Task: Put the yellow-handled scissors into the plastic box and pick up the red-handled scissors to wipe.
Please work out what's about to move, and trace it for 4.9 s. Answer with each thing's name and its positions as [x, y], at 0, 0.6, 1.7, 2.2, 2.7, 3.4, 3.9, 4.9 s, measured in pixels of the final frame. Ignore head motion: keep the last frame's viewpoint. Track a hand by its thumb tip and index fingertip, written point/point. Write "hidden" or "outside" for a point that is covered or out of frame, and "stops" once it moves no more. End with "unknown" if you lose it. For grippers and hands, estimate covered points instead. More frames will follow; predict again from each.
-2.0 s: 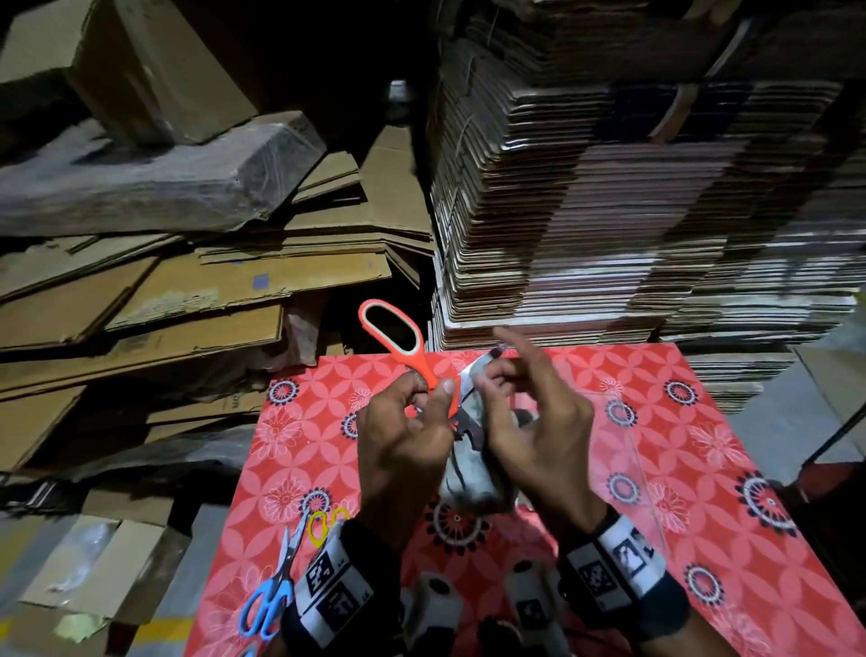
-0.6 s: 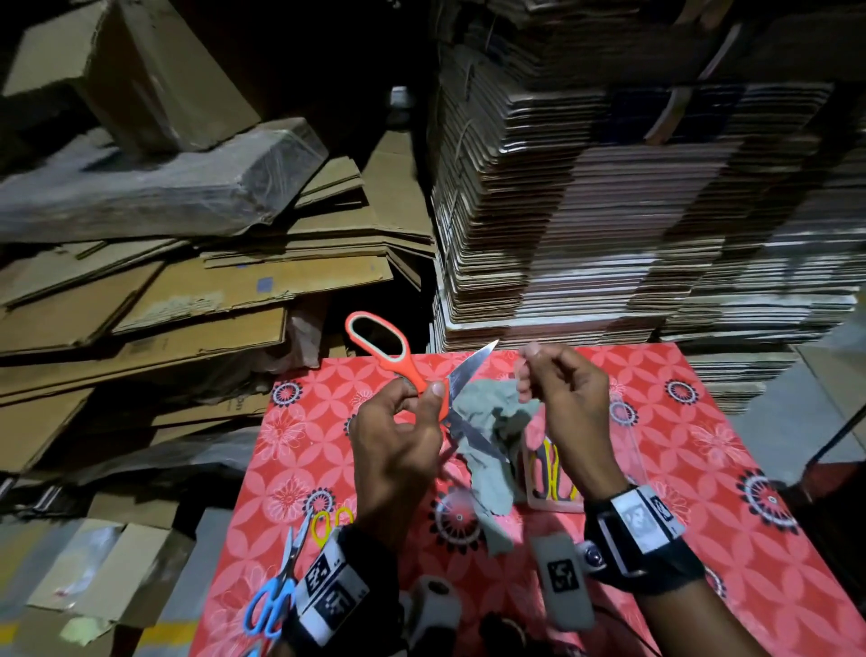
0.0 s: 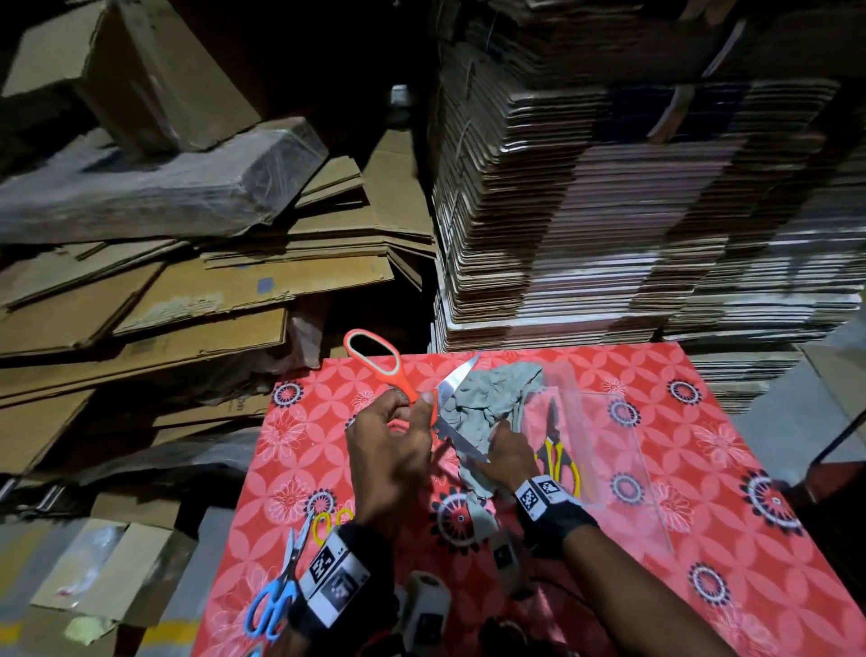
red-handled scissors: [419, 398] [413, 390] [422, 374] [414, 372] [417, 375] [416, 379] [420, 376] [420, 390]
grey-green cloth: [487, 420] [500, 433] [471, 428] [459, 433] [460, 437] [518, 397] [460, 444] [508, 404]
left hand: [429, 386]/[413, 428] [421, 380]/[409, 418] [429, 373]/[429, 401] [417, 362]/[414, 395] [424, 365]/[416, 399] [415, 364]/[414, 399] [426, 369]/[420, 403] [424, 389]/[418, 423]
right hand: [467, 455]/[499, 430] [519, 375]/[512, 356] [467, 378]/[481, 315] [445, 399]/[460, 329] [448, 405]/[462, 333] [533, 315]/[544, 311] [470, 371]/[459, 360] [533, 329]/[542, 296]

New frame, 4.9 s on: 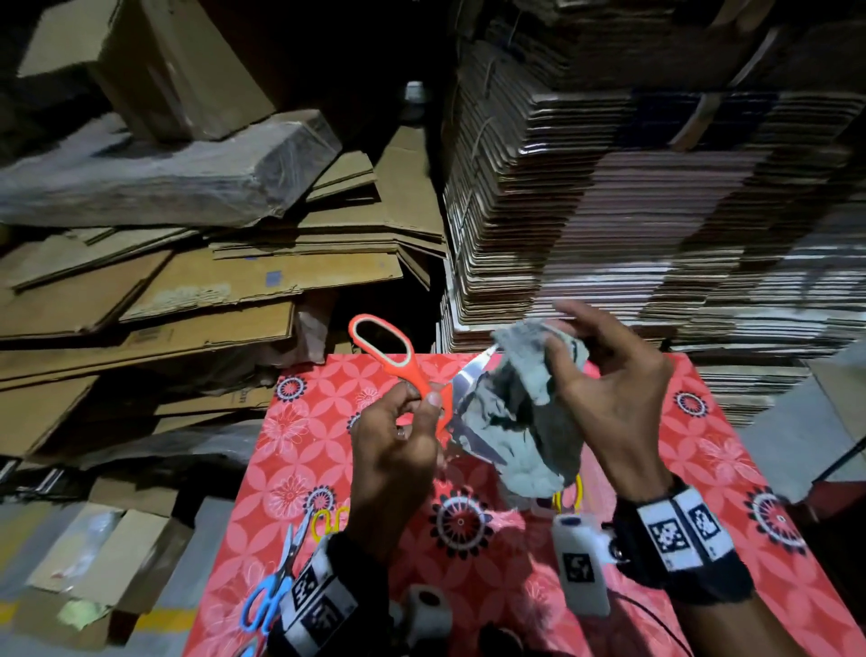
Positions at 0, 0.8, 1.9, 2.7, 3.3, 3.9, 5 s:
red-handled scissors: [429, 393] [433, 385] [423, 396] [428, 381] [441, 382] [455, 388] [441, 396]
grey-green cloth: [521, 413] [494, 430] [557, 394] [479, 425] [483, 450] [494, 437] [517, 435]
left hand: [434, 392]/[426, 426] [440, 395]/[444, 419] [427, 389]/[413, 429] [430, 404]/[443, 413] [435, 415]/[446, 417] [454, 407]/[455, 424] [451, 390]/[430, 429]
right hand: [547, 336]/[558, 303] [497, 360]/[497, 340] [568, 324]/[574, 306] [467, 375]/[470, 364] [476, 377]/[486, 374] [489, 376]/[485, 373] [529, 340]/[537, 334]

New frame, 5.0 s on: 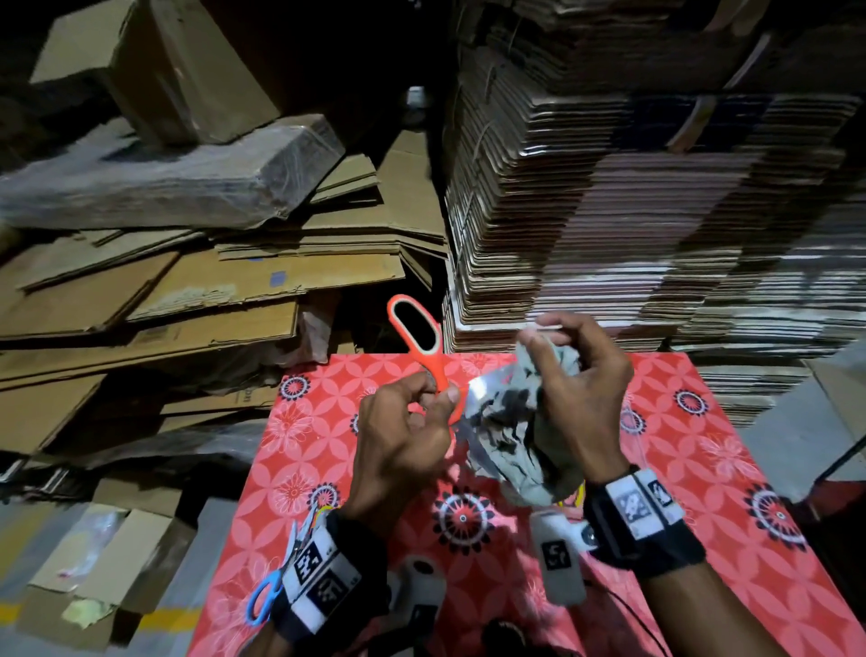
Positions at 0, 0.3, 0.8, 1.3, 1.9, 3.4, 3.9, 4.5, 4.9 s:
red-handled scissors: [444, 389] [418, 376] [416, 371] [421, 352] [420, 362] [413, 365] [423, 375] [409, 374] [422, 367]
grey-green cloth: [518, 427] [538, 429] [492, 394] [469, 400] [454, 393] [476, 417] [475, 412] [502, 409] [476, 431]
left hand: [454, 383]/[434, 421] [421, 360]/[407, 400] [415, 358]/[407, 397] [422, 368]/[435, 373] [428, 380]/[448, 377] [413, 359]/[412, 387] [430, 371]/[418, 403] [404, 357]/[412, 387] [421, 368]/[427, 385]
right hand: [530, 335]/[538, 329] [543, 347]/[557, 340] [534, 333]/[543, 309] [466, 360]/[466, 306] [465, 362]/[491, 289] [478, 341]/[502, 289] [486, 314]/[494, 290] [520, 330]/[522, 321] [456, 355]/[468, 339]

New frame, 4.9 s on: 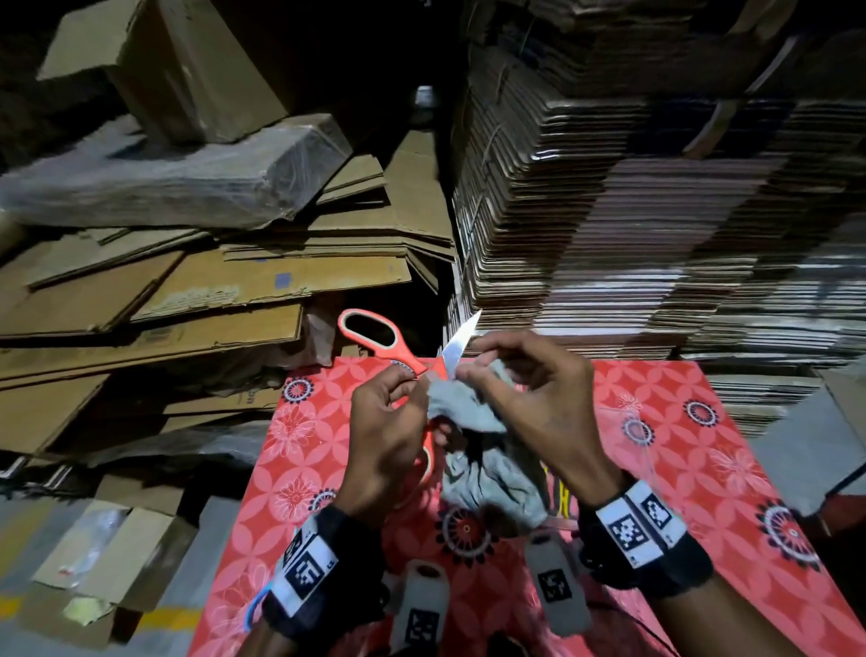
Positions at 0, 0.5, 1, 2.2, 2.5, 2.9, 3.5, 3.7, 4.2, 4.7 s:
red-handled scissors: [429, 378] [430, 387] [428, 388] [447, 382] [447, 376] [441, 353] [403, 360] [412, 376] [449, 376] [445, 375]
grey-green cloth: [484, 447] [477, 469] [479, 479] [522, 486] [505, 476] [488, 467] [497, 495] [522, 456] [512, 455] [486, 460]
left hand: [428, 379]/[434, 398] [429, 383]/[433, 407] [426, 385]/[417, 406] [441, 391]/[438, 365] [444, 385]/[438, 369] [453, 357]/[464, 388] [403, 345]/[415, 369] [421, 361]/[406, 395] [455, 368]/[456, 399] [451, 374]/[445, 412]
right hand: [464, 368]/[478, 351] [459, 416]/[457, 373] [469, 428]/[469, 387] [496, 376]/[498, 416] [476, 395]/[488, 425] [477, 385]/[481, 415] [510, 431]/[494, 397] [517, 409]/[524, 384] [516, 352]/[516, 351] [480, 389]/[484, 350]

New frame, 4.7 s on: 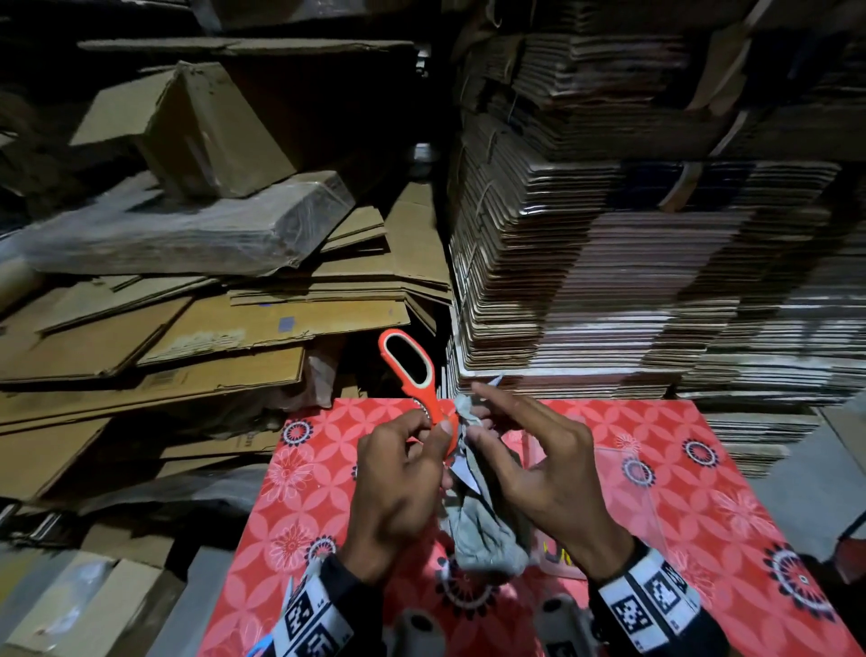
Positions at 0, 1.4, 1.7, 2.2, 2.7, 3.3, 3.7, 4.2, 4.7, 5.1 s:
red-handled scissors: [441, 417] [451, 439] [446, 428] [448, 423] [442, 430] [452, 434] [447, 438] [452, 441] [445, 447] [427, 430]
grey-green cloth: [482, 501] [499, 495] [516, 488] [510, 491] [487, 515] [501, 518] [499, 517] [510, 499] [524, 490] [527, 463]
left hand: [447, 416]/[441, 453] [456, 438]/[440, 484] [454, 425]/[435, 470] [450, 420]/[437, 466] [449, 431]/[438, 473] [457, 433]/[442, 479] [453, 435]/[435, 483] [464, 437]/[442, 486] [451, 442]/[428, 491] [429, 421]/[424, 463]
right hand: [475, 431]/[478, 392] [497, 405]/[499, 395] [540, 389]/[542, 381] [498, 403]/[497, 386] [472, 435]/[470, 416] [490, 430]/[487, 418] [486, 426]/[484, 417] [514, 404]/[511, 391] [537, 394]/[536, 382] [538, 386]/[538, 380]

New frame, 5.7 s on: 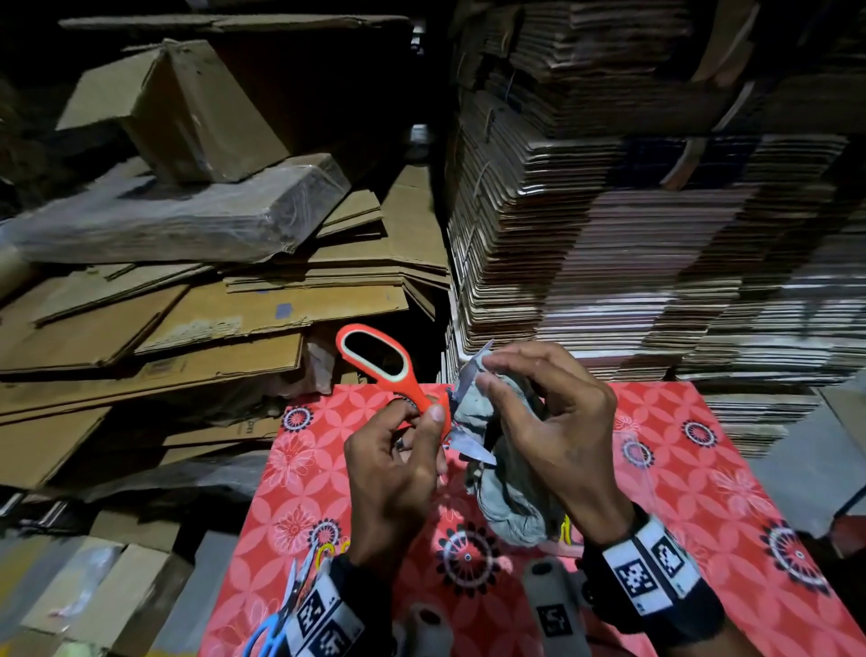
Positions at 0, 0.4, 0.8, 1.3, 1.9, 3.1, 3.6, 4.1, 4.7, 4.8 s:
grey-green cloth: [507, 463] [507, 470] [500, 475] [515, 475] [520, 478] [529, 458] [513, 464] [509, 475] [511, 471] [503, 473]
left hand: [434, 408]/[430, 446] [443, 413]/[435, 454] [441, 412]/[431, 458] [447, 418]/[435, 464] [452, 421]/[437, 469] [446, 415]/[433, 459] [447, 411]/[436, 453] [459, 421]/[440, 467] [463, 412]/[443, 459] [459, 411]/[444, 454]
right hand: [488, 378]/[491, 364] [492, 374]/[489, 360] [485, 380]/[478, 368] [504, 366]/[498, 357] [504, 376]/[497, 370] [520, 373]/[519, 364] [502, 369]/[500, 359] [499, 377]/[495, 371] [507, 369]/[505, 362] [496, 382]/[492, 375]

